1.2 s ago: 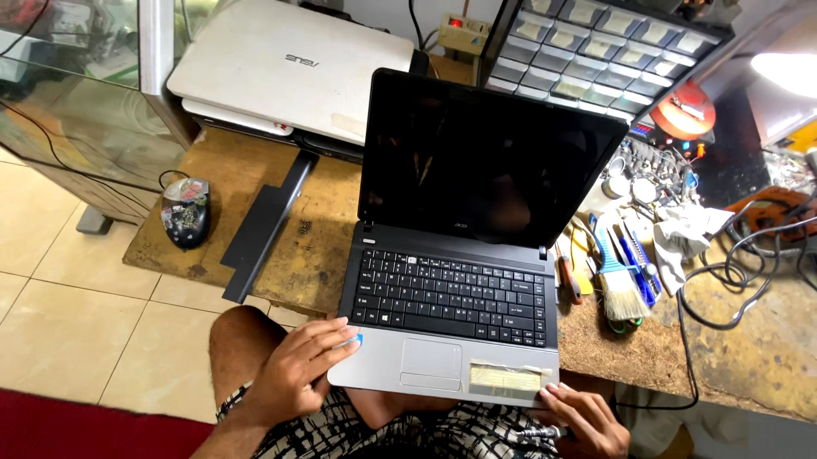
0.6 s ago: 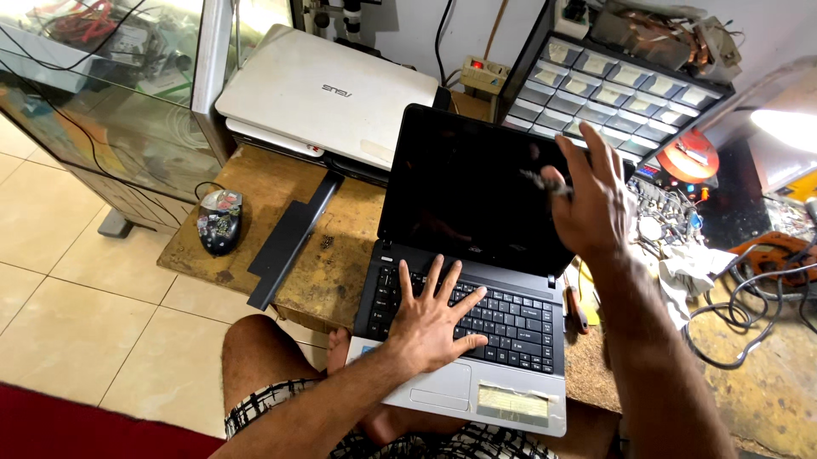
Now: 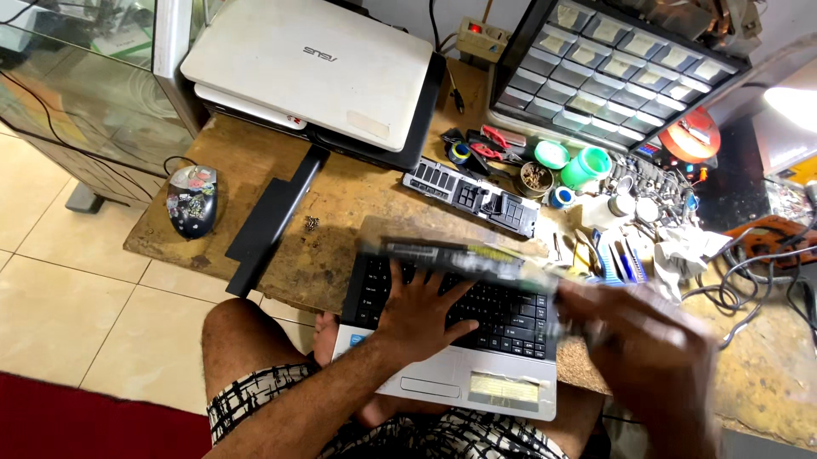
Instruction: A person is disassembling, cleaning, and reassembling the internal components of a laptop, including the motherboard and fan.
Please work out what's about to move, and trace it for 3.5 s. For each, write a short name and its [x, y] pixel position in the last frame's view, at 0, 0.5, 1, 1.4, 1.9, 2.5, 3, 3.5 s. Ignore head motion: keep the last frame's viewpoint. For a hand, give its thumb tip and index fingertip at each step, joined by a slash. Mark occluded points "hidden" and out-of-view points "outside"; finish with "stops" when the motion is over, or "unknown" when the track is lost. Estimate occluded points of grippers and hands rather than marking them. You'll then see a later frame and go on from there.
black Acer laptop with stickers: [453, 312] [451, 321] [460, 328] [476, 309] [471, 289] [450, 297] stops
small metal screwdriver: [590, 331] [487, 431] [581, 410] [631, 390] [617, 279] [552, 298] [545, 284] [502, 303]
left hand: [478, 324]/[468, 275] [434, 420]/[391, 411] [347, 345]/[375, 326] [365, 323]/[374, 297] [393, 193]/[373, 215] [392, 221]/[367, 216] [396, 229]/[368, 202] [298, 252]/[297, 242]
right hand: [586, 296]/[560, 294] [508, 423]/[482, 406] [570, 406]/[561, 380] [588, 369]/[606, 347] [598, 270]/[587, 298] [536, 295]/[566, 268] [536, 285]/[554, 264] [504, 314]/[507, 295]

